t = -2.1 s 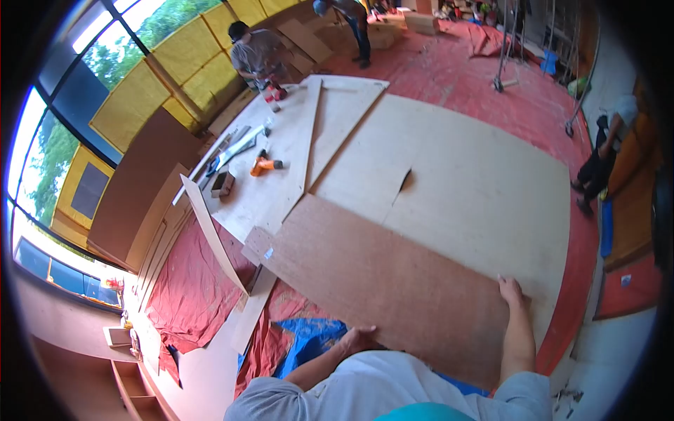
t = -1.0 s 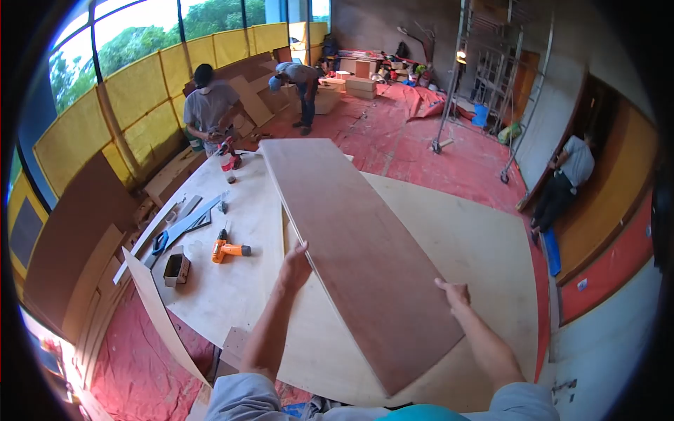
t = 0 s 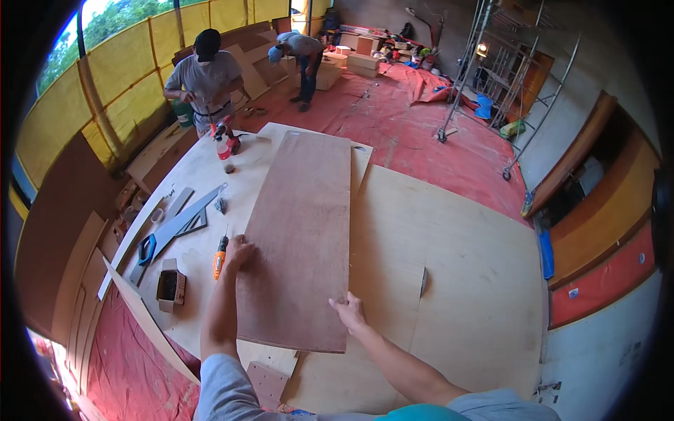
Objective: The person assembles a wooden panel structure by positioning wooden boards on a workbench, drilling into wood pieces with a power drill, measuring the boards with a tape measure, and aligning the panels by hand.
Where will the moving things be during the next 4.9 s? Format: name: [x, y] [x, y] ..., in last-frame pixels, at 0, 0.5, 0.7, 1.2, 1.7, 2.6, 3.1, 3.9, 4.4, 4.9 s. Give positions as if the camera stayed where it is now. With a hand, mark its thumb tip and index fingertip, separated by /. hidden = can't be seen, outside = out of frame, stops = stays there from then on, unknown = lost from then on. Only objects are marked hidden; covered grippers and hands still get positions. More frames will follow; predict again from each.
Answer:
brown plywood panel with white sticker: [298, 232] [288, 228] [294, 229] [404, 276] [493, 303] [490, 259] [458, 238] [460, 236] [454, 233] [454, 233]
left hand: [251, 246]/[244, 241] [233, 231]/[232, 233] [249, 230]/[238, 241] [378, 299]/[374, 303] [493, 346]/[492, 342] [435, 353]/[421, 346] [432, 353]/[416, 344] unknown
right hand: [330, 303]/[341, 295] [310, 294]/[326, 290] [333, 280]/[340, 289] [465, 318]/[464, 321] [552, 358]/[551, 370] [537, 308]/[535, 305] [520, 280]/[517, 278] [519, 281]/[519, 292] [443, 388]/[442, 395] [386, 385]/[384, 392]

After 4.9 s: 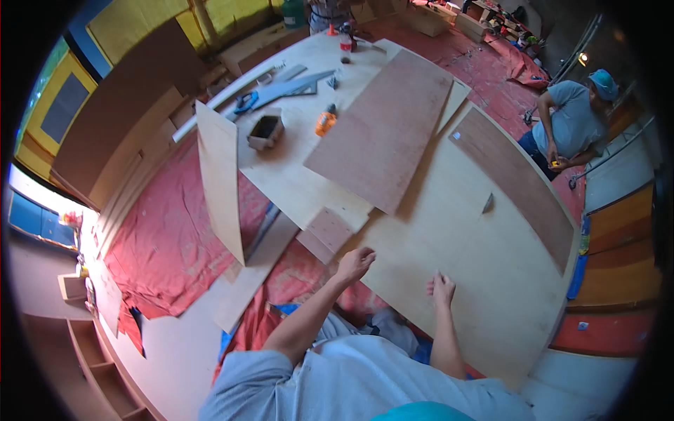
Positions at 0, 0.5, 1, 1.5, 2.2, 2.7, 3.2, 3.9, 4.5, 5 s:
plain brown plywood panel: [384, 128] [390, 122] [393, 121] [396, 117] [480, 328] [459, 317] [473, 299] stops
orange cordless drill: [325, 122] [325, 122] [325, 122] [325, 122] [325, 122] [325, 122] [339, 122] [326, 173] [390, 199] [359, 224]
left hand: [374, 255]/[371, 254] [307, 220]/[309, 220] [324, 140]/[311, 141] [332, 145]/[322, 163] [379, 214]/[364, 214] [444, 261]/[440, 254] [347, 120]/[338, 110] [336, 152]/[329, 163] [351, 171]/[345, 174] [338, 202]/[343, 204]
right hand: [437, 270]/[432, 278] [398, 185]/[402, 193] [404, 176]/[408, 191] [407, 165]/[414, 180] [348, 335]/[353, 332] [410, 341]/[402, 336] [420, 302]/[407, 315] [328, 157]/[334, 138] [378, 187]/[381, 193] [345, 210]/[354, 213]

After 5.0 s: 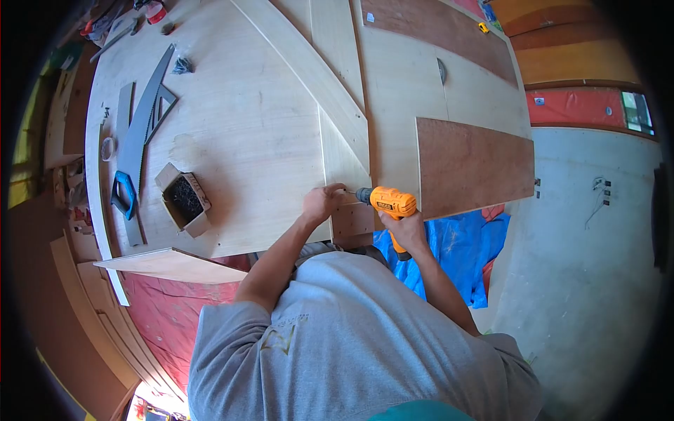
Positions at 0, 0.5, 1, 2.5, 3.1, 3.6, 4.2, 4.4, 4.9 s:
orange cordless drill: [393, 207] [385, 210] [380, 207] [389, 205] [387, 202] [417, 175] [455, 171] [446, 174] [440, 175]
left hand: [343, 196]/[343, 189] [345, 196]/[346, 189] [344, 197]/[344, 188] [347, 195]/[346, 188] [346, 193]/[346, 190] [349, 193]/[348, 190] [353, 193]/[349, 190] [352, 197]/[347, 187] [341, 229]/[325, 218]
right hand: [381, 214]/[385, 205] [377, 218]/[382, 213] [371, 215]/[377, 210] [376, 214]/[377, 212] [377, 214]/[380, 210] [416, 184]/[412, 179] [455, 180]/[468, 162] [448, 186]/[464, 166] [438, 189]/[456, 170]

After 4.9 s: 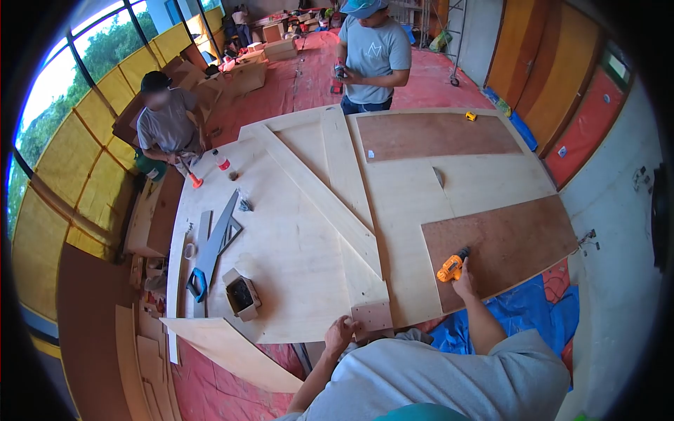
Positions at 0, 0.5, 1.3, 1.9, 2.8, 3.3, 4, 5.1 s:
pale triangular wooden guide frame: [348, 210] [348, 210] [348, 207] [349, 214] [351, 214] [352, 213] [319, 220] [313, 217]
left hand: [356, 322]/[345, 315] [357, 325]/[351, 342] [356, 324]/[353, 343] [365, 332]/[359, 328] [361, 326]/[364, 337] [361, 326]/[365, 338] [325, 330]/[334, 340] [320, 333]/[322, 340]
right hand: [453, 280]/[466, 257] [453, 281]/[466, 260] [452, 282]/[466, 260] [451, 283]/[464, 260] [394, 234]/[399, 235] [356, 208]/[368, 209] [327, 216]/[338, 212] [375, 312]/[378, 310]

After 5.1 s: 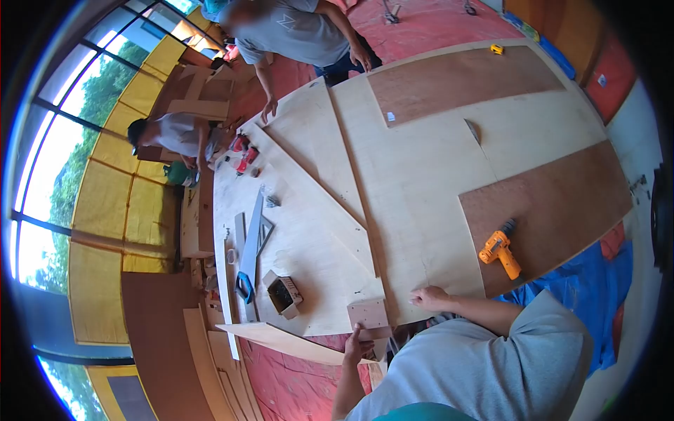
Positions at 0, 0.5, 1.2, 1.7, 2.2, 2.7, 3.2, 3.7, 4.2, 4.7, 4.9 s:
pale triangular wooden guide frame: [337, 205] [339, 205] [330, 220] [329, 223] [320, 222] [321, 215] [324, 214] [323, 222] [323, 214] stops
left hand: [358, 325]/[364, 328] [357, 324]/[363, 325] [355, 328]/[363, 330] [353, 327]/[360, 329] [338, 330]/[346, 332] [337, 328]/[345, 329] [339, 328]/[344, 330] [342, 327]/[342, 329] [343, 325]/[336, 331] [328, 319]/[335, 331] [331, 319]/[335, 332]
right hand: [410, 303]/[415, 299] [415, 288]/[421, 291] [424, 294]/[427, 295] [425, 293]/[427, 294] [426, 294]/[428, 298] [426, 296]/[428, 298] [485, 257]/[486, 254] [497, 261]/[510, 240] stops

